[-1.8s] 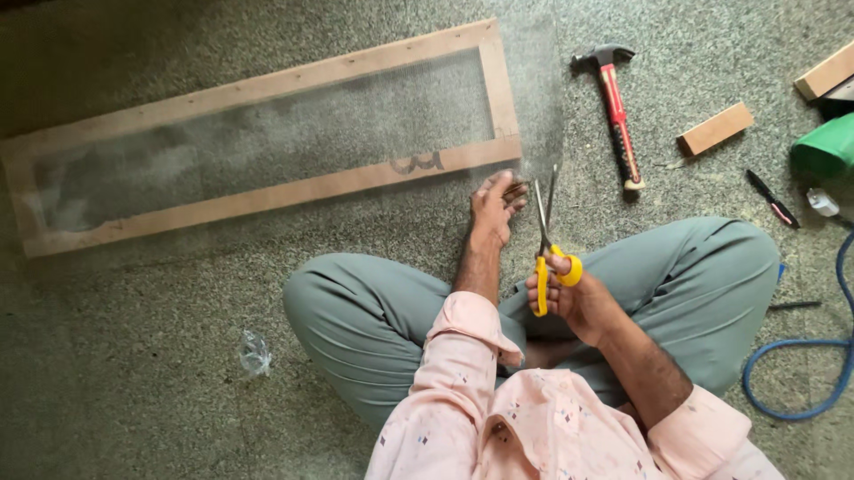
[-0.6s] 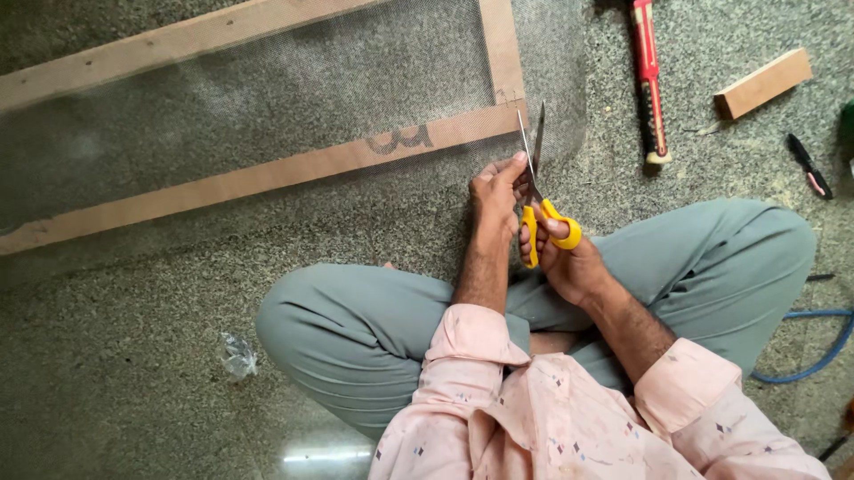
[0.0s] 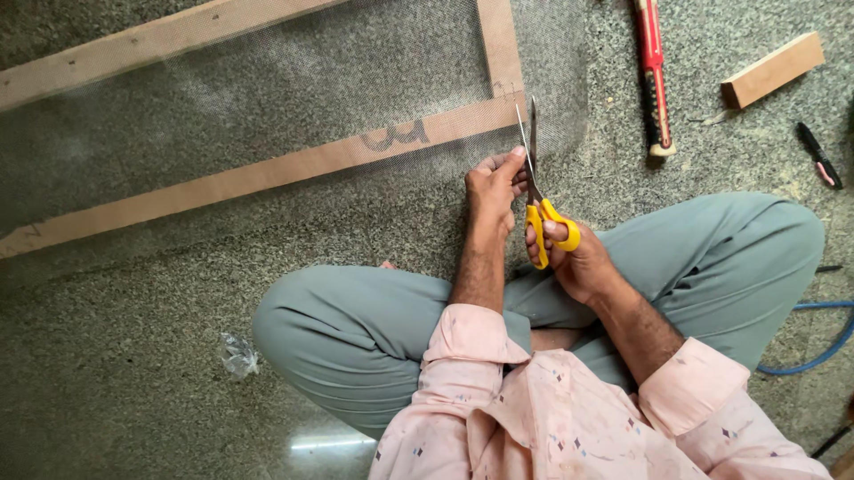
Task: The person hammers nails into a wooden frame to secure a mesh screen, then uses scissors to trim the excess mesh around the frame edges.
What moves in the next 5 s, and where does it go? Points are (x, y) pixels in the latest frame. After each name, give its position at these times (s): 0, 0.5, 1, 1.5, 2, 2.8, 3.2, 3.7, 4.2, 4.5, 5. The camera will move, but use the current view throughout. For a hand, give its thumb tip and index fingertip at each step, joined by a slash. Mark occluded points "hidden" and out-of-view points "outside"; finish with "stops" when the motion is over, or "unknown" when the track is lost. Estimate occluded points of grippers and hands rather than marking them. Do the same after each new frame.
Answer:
yellow-handled scissors: (535, 195) (538, 195) (540, 195) (539, 193) (537, 198) (703, 179) (727, 68) (722, 36) (644, 16) stops
wooden frame with mesh screen: (227, 117) (233, 114) (234, 111) (234, 112) (234, 110) (203, 113) (193, 102) (189, 98) (169, 95) (143, 94) (291, 55)
left hand: (519, 151)/(518, 157) (521, 153)/(521, 159) (522, 154)/(521, 161) (521, 153)/(518, 159) (522, 153)/(519, 158) (505, 143)/(501, 135) (467, 140)/(467, 138) (460, 143)/(457, 136) (450, 138)/(445, 134) (446, 141)/(441, 138) (560, 162)/(558, 156)
right hand: (548, 224)/(532, 216) (544, 225)/(532, 222) (543, 227)/(531, 223) (537, 226)/(529, 224) (534, 228)/(524, 223) (680, 173)/(696, 155) (684, 104)/(733, 95) (720, 82)/(750, 69) outside outside outside

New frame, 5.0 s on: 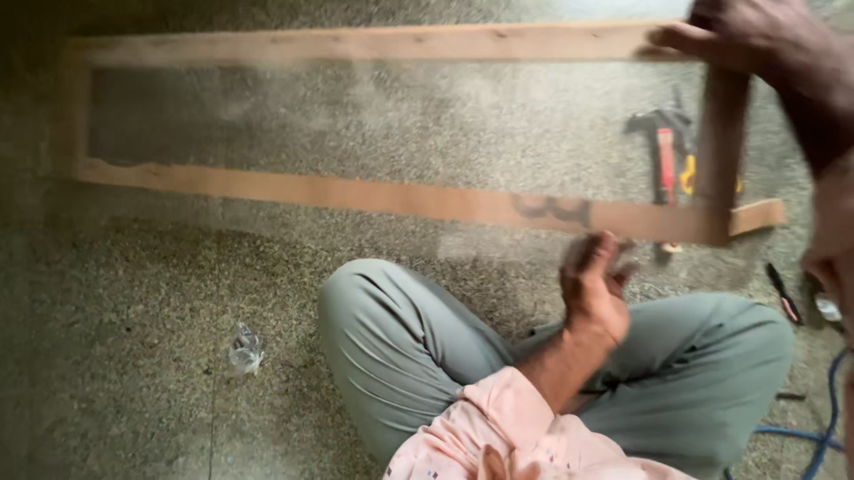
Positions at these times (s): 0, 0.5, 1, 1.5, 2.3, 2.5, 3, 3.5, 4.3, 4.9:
yellow-handled scissors: (691, 153) (691, 153) (691, 153) (691, 153) (691, 153) (691, 153) (679, 127) (669, 160) (706, 301) (450, 370)
wooden frame with mesh screen: (394, 123) (659, 184) outside (721, 78) (525, 106) (516, 103) (504, 113) (508, 115) (532, 102) (513, 107)
left hand: (607, 241)/(604, 237) (832, 410)/(827, 404) (781, 338)/(780, 335) (433, 285)/(499, 263) (403, 267)/(412, 250) (398, 262)/(402, 251) (415, 252)/(417, 245) (415, 253)/(420, 247) (406, 246)/(407, 243) (397, 241)/(397, 236)
right hand: (657, 55)/(689, 35) outside outside (647, 306)/(641, 306) (437, 236)/(431, 241) (530, 194)/(525, 194) (690, 150)/(703, 128) (657, 177)/(685, 187) (683, 292)/(669, 271) (474, 345)/(470, 341)

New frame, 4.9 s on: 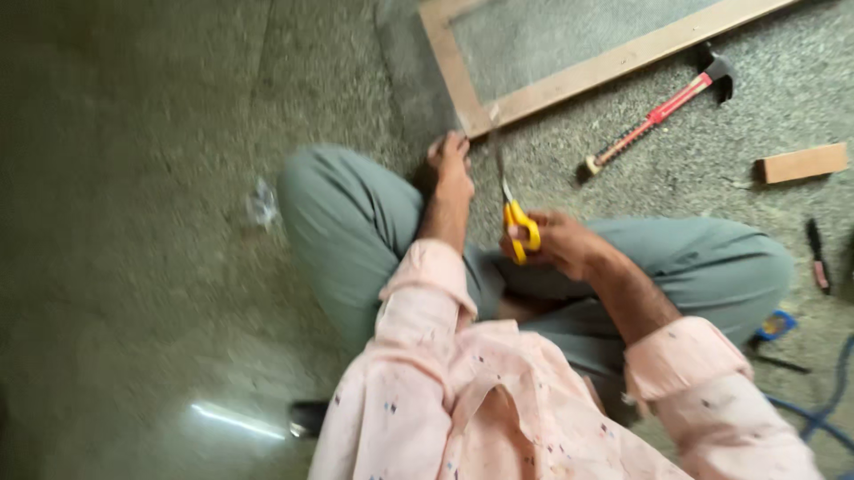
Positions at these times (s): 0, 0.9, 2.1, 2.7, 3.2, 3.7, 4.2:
yellow-handled scissors: (508, 199) (463, 122) (467, 123) (467, 126) (470, 130) (468, 124) (464, 121)
wooden frame with mesh screen: (614, 11) (538, 62) (531, 74) (530, 77) stops
left hand: (450, 132)/(450, 131) (445, 146)/(447, 150) (451, 149)/(448, 154) stops
right hand: (512, 227)/(506, 228) (491, 179)/(472, 189) (485, 186)/(479, 200) (488, 187)/(483, 198) (490, 190)/(484, 198) (488, 182)/(479, 195) (487, 177)/(481, 194)

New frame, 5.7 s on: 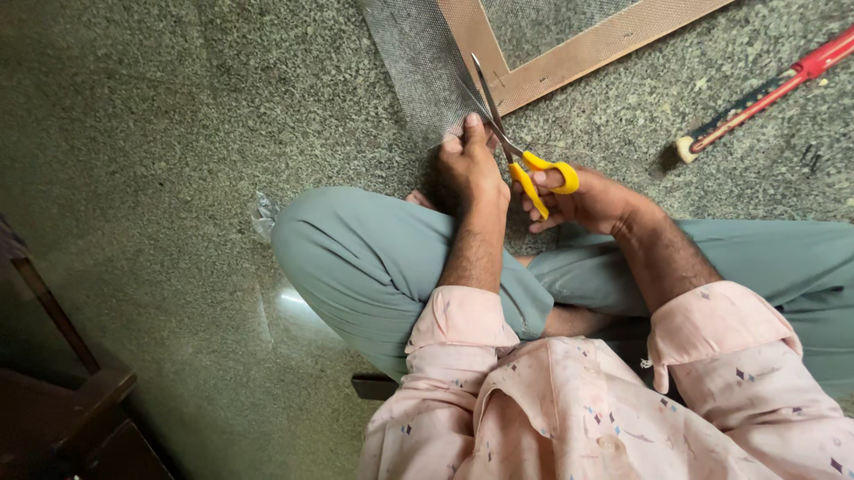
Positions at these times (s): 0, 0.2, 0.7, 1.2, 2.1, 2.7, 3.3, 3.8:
yellow-handled scissors: (510, 148) (506, 146) (501, 152) (500, 142) (501, 146) (501, 150) (505, 160) (506, 166)
wooden frame with mesh screen: (574, 7) (572, 8) (568, 6) (560, 6) (558, 16) stops
right hand: (537, 174)/(516, 184) (540, 175)/(514, 185) (507, 190)/(513, 193) (529, 172)/(505, 185) (523, 178)/(513, 192) (518, 181)/(512, 192) (526, 197)/(515, 203) (525, 198)/(516, 203)

